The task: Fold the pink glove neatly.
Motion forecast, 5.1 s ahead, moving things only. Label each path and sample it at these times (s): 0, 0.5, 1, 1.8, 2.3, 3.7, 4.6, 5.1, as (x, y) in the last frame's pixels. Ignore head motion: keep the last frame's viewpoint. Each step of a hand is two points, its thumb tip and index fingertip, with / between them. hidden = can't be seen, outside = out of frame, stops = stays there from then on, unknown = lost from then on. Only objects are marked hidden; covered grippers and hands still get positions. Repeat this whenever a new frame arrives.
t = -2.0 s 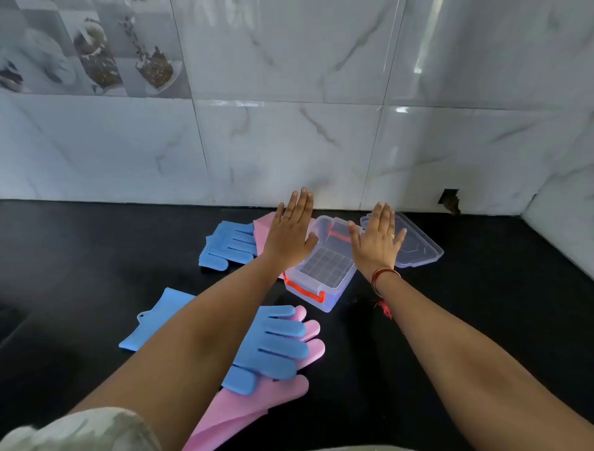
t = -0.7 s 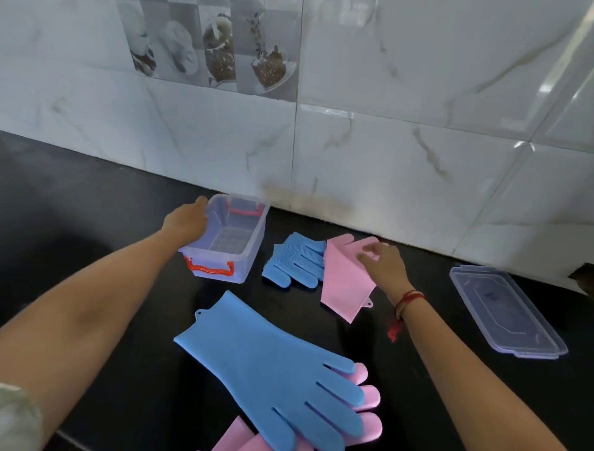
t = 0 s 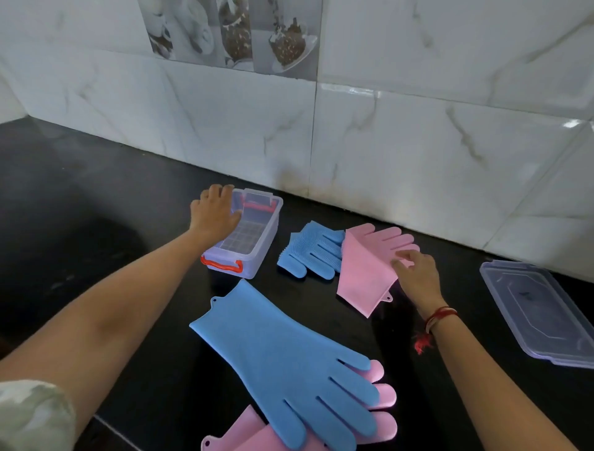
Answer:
pink silicone glove: (278, 437) (278, 437) (278, 437) (278, 379) (311, 365) (375, 414) stops
pink silicone glove: (371, 265) (371, 265) (371, 265) (371, 265) (371, 265) (371, 265) (371, 265) (359, 277)
blue silicone glove: (283, 361) (287, 364) (274, 356) (363, 256) (382, 261) (382, 261) (382, 261) (381, 253)
left hand: (240, 210)/(229, 190) (307, 343)/(310, 321) outside/(380, 429) (334, 376)/(335, 336) (326, 316)/(329, 308) (352, 371)/(349, 336) (354, 288)/(351, 277) (337, 259)/(341, 246)
right hand: (392, 259)/(395, 254) (357, 353)/(371, 352) (340, 357)/(338, 351) (428, 215)/(423, 210) (390, 316)/(400, 299) (420, 421)/(437, 355) (399, 399)/(412, 359) (342, 286)/(353, 282)

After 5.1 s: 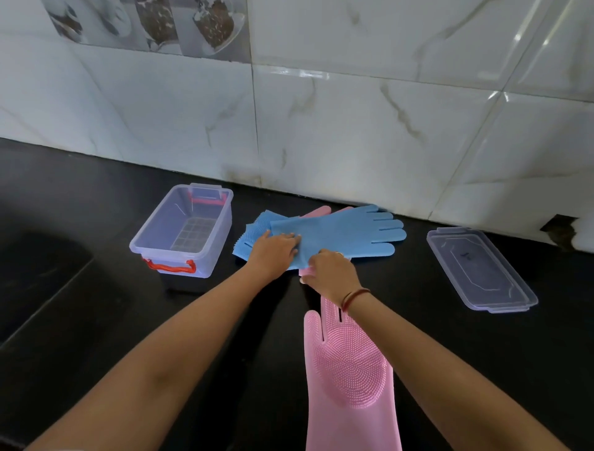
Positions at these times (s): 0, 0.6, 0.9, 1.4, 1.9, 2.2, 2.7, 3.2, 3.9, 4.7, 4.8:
pink silicone glove: (350, 386) (350, 386) (350, 386) (350, 386) (350, 386) (350, 386) (350, 396) (327, 363) (321, 397) stops
pink silicone glove: (316, 260) (351, 226) (395, 256) (388, 322) (384, 351) (362, 314) (300, 307) (286, 295) (341, 283) (360, 345) (369, 345)
blue silicone glove: (336, 234) (302, 223) (313, 236) (337, 245) stops
left hand: (295, 245)/(298, 232) (291, 239)/(287, 221) (294, 248)/(292, 223) (331, 299)/(363, 327) (335, 285)/(387, 295) (338, 289)/(366, 292) (276, 287)/(296, 272) (266, 278)/(283, 272) (314, 268)/(337, 257) (334, 321)/(317, 295) (359, 308)/(350, 285)
right hand: (301, 272)/(312, 266) (377, 207)/(371, 206) (457, 176)/(439, 172) (436, 241)/(415, 237) (411, 269)/(401, 257) (423, 279)/(421, 274) (342, 289)/(344, 286) (345, 259)/(344, 262) (384, 330)/(328, 338) (368, 327)/(364, 305) (376, 315)/(368, 290)

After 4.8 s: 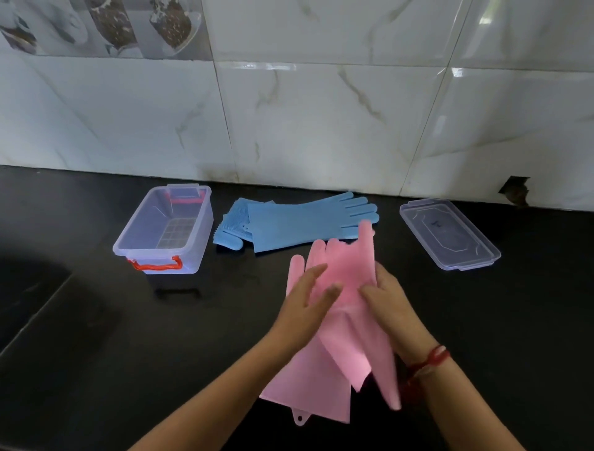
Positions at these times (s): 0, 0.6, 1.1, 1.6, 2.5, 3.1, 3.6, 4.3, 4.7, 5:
pink silicone glove: (311, 358) (311, 358) (311, 358) (311, 358) (311, 358) (311, 358) (311, 358) (318, 323) (333, 333) (335, 333)
pink silicone glove: (351, 307) (323, 323) (324, 299) (320, 303) (318, 335) (314, 326) (311, 325) (317, 321) (334, 330) (337, 330)
left hand: (339, 277)/(330, 259) (308, 281)/(327, 281) (313, 272)/(313, 279) (309, 274)/(308, 274) (289, 306)/(279, 299) (306, 246)/(306, 244) (288, 286)/(281, 284) (296, 292)/(288, 289) (298, 324)/(296, 327) (296, 277)/(285, 283)
right hand: (355, 281)/(347, 260) (359, 272)/(365, 273) (345, 281)/(341, 279) (347, 299)/(346, 281) (347, 324)/(354, 320) (352, 243)/(355, 244) (359, 260)/(374, 247) (363, 287)/(380, 268) (355, 279)/(357, 254) (353, 273)/(359, 253)

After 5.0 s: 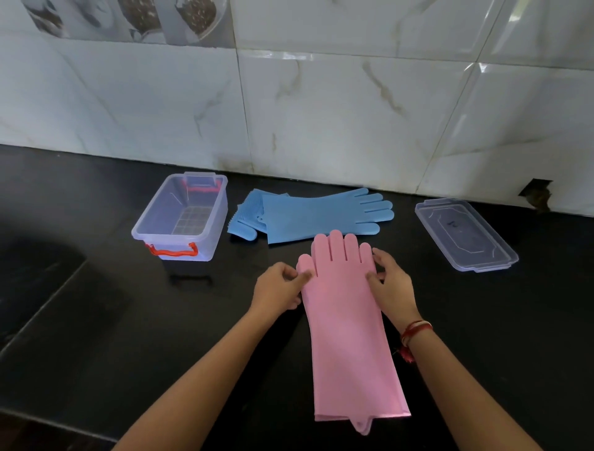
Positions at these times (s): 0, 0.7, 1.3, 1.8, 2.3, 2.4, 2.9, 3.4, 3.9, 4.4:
pink silicone glove: (348, 327) (347, 328) (347, 328) (346, 329) (343, 300) (342, 300) (338, 296) (339, 293) (341, 292) (342, 285)
pink silicone glove: (348, 325) (348, 326) (347, 325) (346, 328) (343, 299) (342, 299) (339, 295) (339, 292) (342, 290) (342, 283)
left hand: (310, 270)/(298, 276) (305, 270)/(293, 268) (313, 370)/(329, 335) (310, 399)/(320, 354) (323, 359)/(317, 340) (318, 337)/(314, 332) (313, 321)/(308, 331) (316, 304)/(304, 328) (300, 315)/(326, 292) (313, 300)/(323, 289)
right hand: (367, 270)/(373, 249) (367, 262)/(378, 248) (395, 380)/(368, 352) unknown

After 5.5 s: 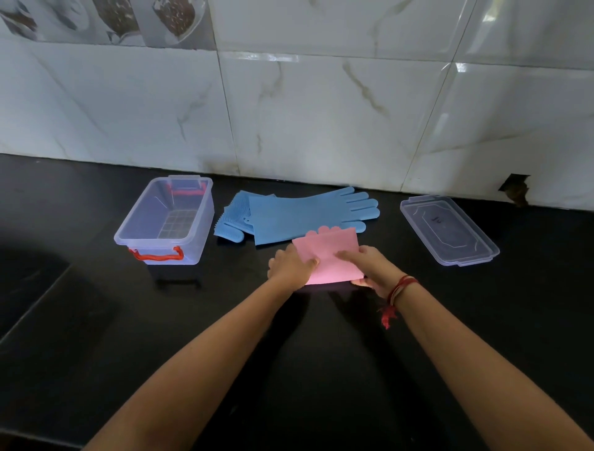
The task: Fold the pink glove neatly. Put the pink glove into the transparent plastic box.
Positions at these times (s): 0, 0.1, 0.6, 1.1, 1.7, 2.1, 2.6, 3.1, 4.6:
transparent plastic box with red handles: (166, 219) (166, 219) (166, 219) (166, 219) (166, 219) (165, 220) (149, 242) (181, 299) (315, 327)
pink silicone glove: (329, 257) (326, 261) (307, 273) (282, 271) (276, 283) (280, 282) (289, 279) (303, 243) (325, 281)
pink silicone glove: (329, 256) (326, 260) (307, 272) (282, 270) (276, 282) (279, 281) (289, 279) (302, 242) (325, 280)
left hand: (315, 256)/(291, 249) (311, 260)/(294, 252) (293, 281)/(289, 264) (266, 261)/(253, 256) (250, 246)/(230, 234) (198, 221)/(183, 204) (175, 257)/(174, 235) (212, 331)/(208, 320) (313, 277)/(301, 267)
right hand: (335, 254)/(342, 254) (330, 260)/(340, 258) (314, 276)/(305, 258) (293, 271)/(290, 245) (288, 284)/(285, 259) (293, 284)/(291, 260) (302, 282)/(302, 262) (330, 242)/(320, 218) (340, 280)/(328, 257)

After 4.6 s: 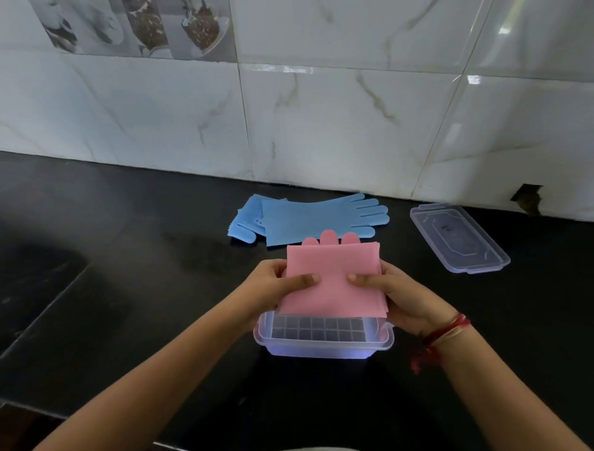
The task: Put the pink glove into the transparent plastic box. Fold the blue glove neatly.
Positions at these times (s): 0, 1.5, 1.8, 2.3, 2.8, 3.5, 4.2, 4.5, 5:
transparent plastic box with red handles: (324, 325) (324, 325) (324, 325) (301, 296) (228, 298) (213, 298) stops
pink silicone glove: (333, 278) (324, 310) (306, 310) (312, 301) (245, 294) (228, 292) stops
pink silicone glove: (333, 277) (324, 309) (306, 309) (312, 301) (245, 293) (228, 291) stops
blue silicone glove: (322, 219) (322, 219) (322, 219) (322, 219) (322, 219) (324, 215) (393, 276) (360, 283) (371, 299)
left hand: (321, 275)/(311, 266) (322, 307)/(319, 281) (303, 304)/(295, 291) (320, 314)/(319, 260) (260, 294)/(233, 260) (291, 263)/(280, 236) (397, 265)/(405, 250) (345, 267)/(365, 261) (347, 271)/(325, 268)
right hand: (348, 279)/(336, 257) (333, 306)/(322, 286) (317, 300)/(306, 287) (345, 276)/(356, 272) (263, 247)/(272, 251) (333, 235)/(328, 233) (371, 245)/(368, 248) (330, 285)/(326, 255) (343, 325)/(345, 317)

